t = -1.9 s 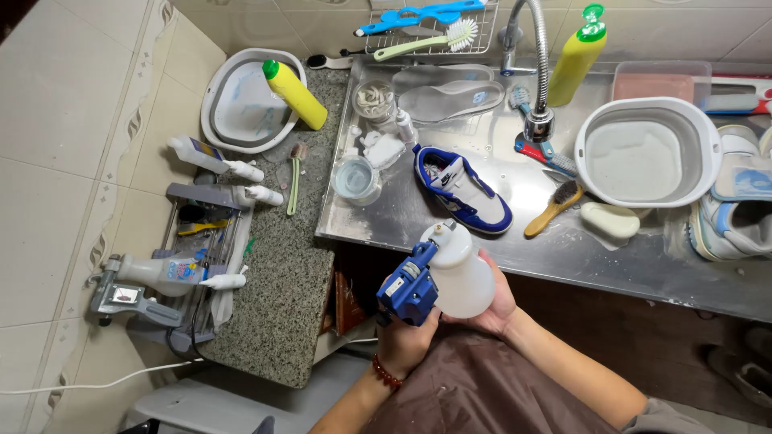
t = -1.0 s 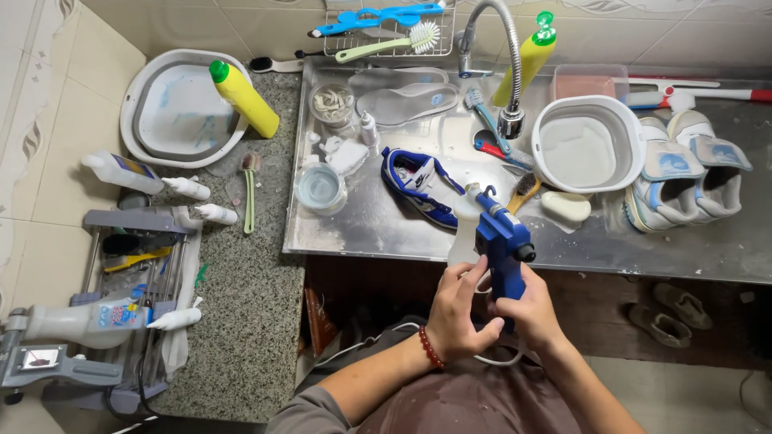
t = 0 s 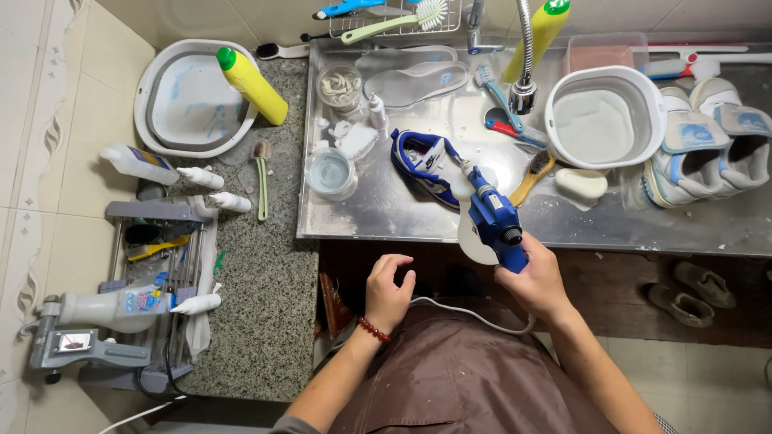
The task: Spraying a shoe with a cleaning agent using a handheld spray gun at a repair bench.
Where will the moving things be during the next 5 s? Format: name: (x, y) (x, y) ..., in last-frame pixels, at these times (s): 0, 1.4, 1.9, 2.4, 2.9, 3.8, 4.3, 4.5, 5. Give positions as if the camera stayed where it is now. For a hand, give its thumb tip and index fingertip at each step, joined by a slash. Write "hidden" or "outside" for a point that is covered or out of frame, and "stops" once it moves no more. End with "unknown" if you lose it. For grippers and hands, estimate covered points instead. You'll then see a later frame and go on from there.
blue spray gun with white tank: (490, 219) (545, 232) (556, 226) (514, 242) (518, 251) (531, 242) (542, 187) (531, 187) (537, 240)
left hand: (410, 270)/(408, 260) (464, 216)/(480, 194) (465, 203)/(484, 178) (428, 244)/(432, 245) (401, 256)/(404, 253) (420, 260)/(423, 257) (513, 307)/(518, 307) (512, 299)/(514, 306) (424, 278)/(423, 271)
right hand: (499, 267)/(500, 238) (521, 274)/(518, 259) (526, 271)/(525, 258) (508, 278)/(513, 266) (514, 284)/(520, 268) (520, 281)/(523, 268) (517, 233)/(518, 216) (502, 231)/(507, 216) (526, 272)/(532, 256)

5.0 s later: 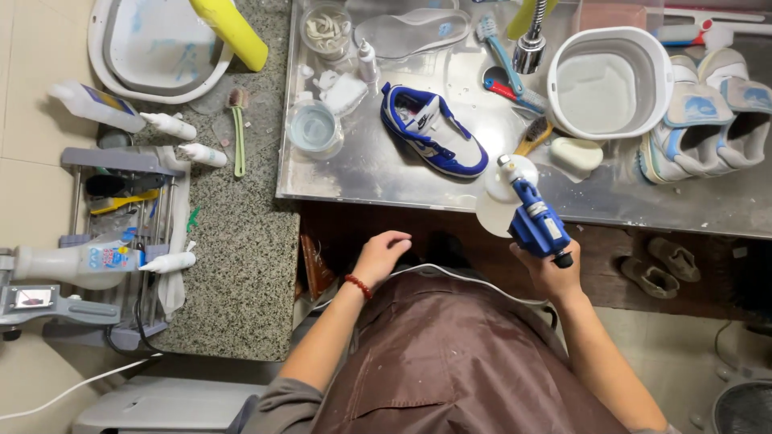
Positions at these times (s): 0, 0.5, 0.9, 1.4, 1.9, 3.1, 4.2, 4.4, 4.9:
blue spray gun with white tank: (527, 213) (515, 235) (529, 245) (536, 246) (520, 228) (583, 238) (571, 280) (570, 287) (567, 261)
blue and white sneaker: (433, 133) (433, 133) (433, 133) (433, 133) (433, 133) (433, 133) (433, 128) (434, 133) (448, 148)
left hand: (407, 244)/(406, 236) (392, 238)/(395, 233) (392, 231)/(393, 225) (420, 215)/(421, 210) (402, 229)/(404, 225) (418, 183)/(422, 179) (412, 130)/(404, 116) (422, 120)/(417, 104) (410, 140)/(425, 136)
right hand: (512, 246)/(520, 229) (512, 267)/(518, 247) (522, 281)/(529, 262) (527, 280)/(532, 265) (517, 262)/(523, 244) (560, 278)/(565, 259) (545, 306)/(550, 293) (548, 316)/(553, 303) (549, 289)/(553, 278)

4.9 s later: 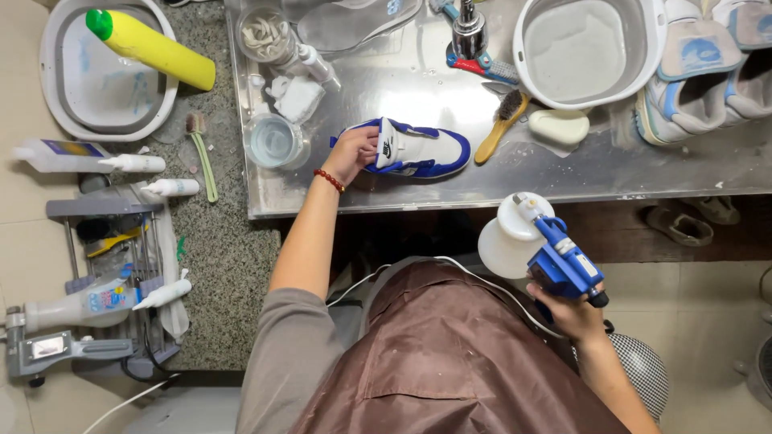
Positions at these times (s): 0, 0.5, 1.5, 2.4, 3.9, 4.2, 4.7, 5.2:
blue spray gun with white tank: (549, 253) (525, 212) (524, 196) (488, 210) (482, 218) (485, 221) (489, 221) (493, 221)
blue and white sneaker: (408, 149) (400, 147) (408, 158) (394, 135) stops
left hand: (370, 144)/(386, 135) (385, 152)/(374, 138) (400, 164)/(383, 158) (380, 147)/(373, 144) (386, 146)/(376, 136) (386, 146)/(376, 135) (384, 143)/(372, 132) (380, 143)/(370, 132)
right hand: (530, 286)/(535, 273) (519, 253)/(524, 235) (524, 243)/(527, 234) (493, 255)/(497, 239) (496, 256)/(492, 230) (499, 259)/(496, 233) (503, 260)/(500, 233) (506, 258)/(503, 233)

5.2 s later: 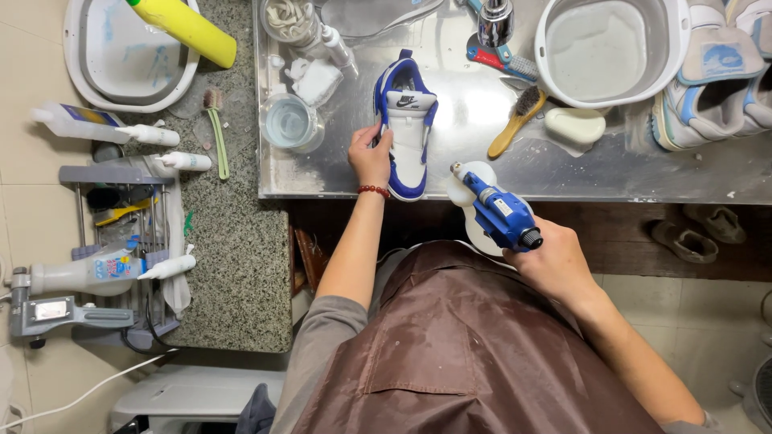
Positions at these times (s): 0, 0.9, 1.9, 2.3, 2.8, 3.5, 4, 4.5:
blue spray gun with white tank: (496, 213) (505, 206) (483, 186) (490, 191) (511, 202) (502, 204) (535, 218) (552, 234)
blue and white sneaker: (405, 127) (406, 129) (403, 125) (404, 123) (405, 124) (406, 123) (408, 126) (431, 122)
left hand: (389, 132)/(380, 121) (390, 135)/(381, 124) (386, 146)/(378, 131) (386, 145)/(377, 129) (387, 145)/(379, 128) (387, 144)/(379, 127) (381, 125)/(380, 114) (423, 101)/(415, 90)
right hand: (507, 252)/(505, 226) (511, 247)/(513, 222) (492, 230)/(498, 204) (498, 235)/(501, 211) (515, 246)/(521, 224) (509, 249)/(513, 229) (528, 263)/(537, 247) (542, 273)/(554, 260)

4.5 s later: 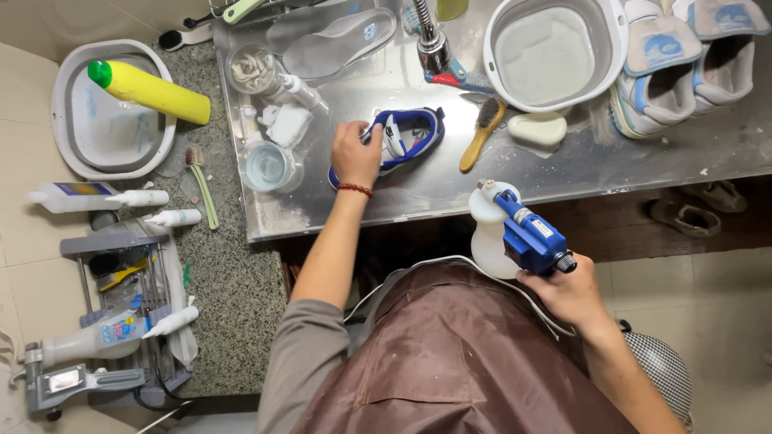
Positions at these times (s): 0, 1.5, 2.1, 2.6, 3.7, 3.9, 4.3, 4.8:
blue spray gun with white tank: (522, 234) (478, 202) (467, 208) (476, 221) (466, 220) (455, 212) stops
blue and white sneaker: (392, 143) (387, 157) (382, 155) (382, 157) (377, 155) stops
left hand: (381, 125)/(372, 116) (379, 181)/(365, 146) (377, 180)/(364, 144) (377, 180)/(364, 144) (380, 173)/(374, 175) stops
right hand: (520, 273)/(529, 260) (499, 239)/(493, 213) (489, 246)/(482, 221) (499, 258)/(489, 234) (481, 262)/(475, 237) (472, 253)/(469, 230) stops

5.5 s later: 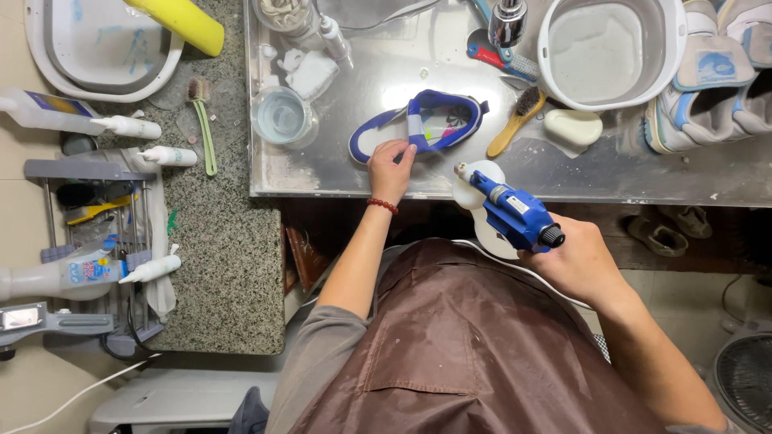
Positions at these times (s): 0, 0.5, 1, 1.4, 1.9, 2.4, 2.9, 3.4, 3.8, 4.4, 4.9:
blue spray gun with white tank: (509, 211) (514, 212) (513, 214) (513, 208) (518, 204) (522, 204) (529, 200) (522, 202) (530, 202) (521, 204) (539, 234)
left hand: (414, 147)/(410, 145) (413, 146)/(407, 141) (406, 149)/(408, 109) (404, 151)/(405, 112) (402, 148)/(404, 116) (401, 145)/(398, 120) (401, 148)/(398, 122) (398, 141)/(397, 123) (400, 141)/(397, 121) (413, 155)/(408, 113) (411, 156)/(405, 112)
right hand: (522, 253)/(520, 229) (525, 255)/(524, 229) (526, 258)/(527, 232) (526, 252)/(530, 230) (529, 249)/(533, 225) (538, 246)/(539, 224) (540, 243)/(545, 221) (534, 245)/(538, 222) (537, 244)/(542, 221) (536, 246)/(537, 225) (559, 277)/(560, 249)

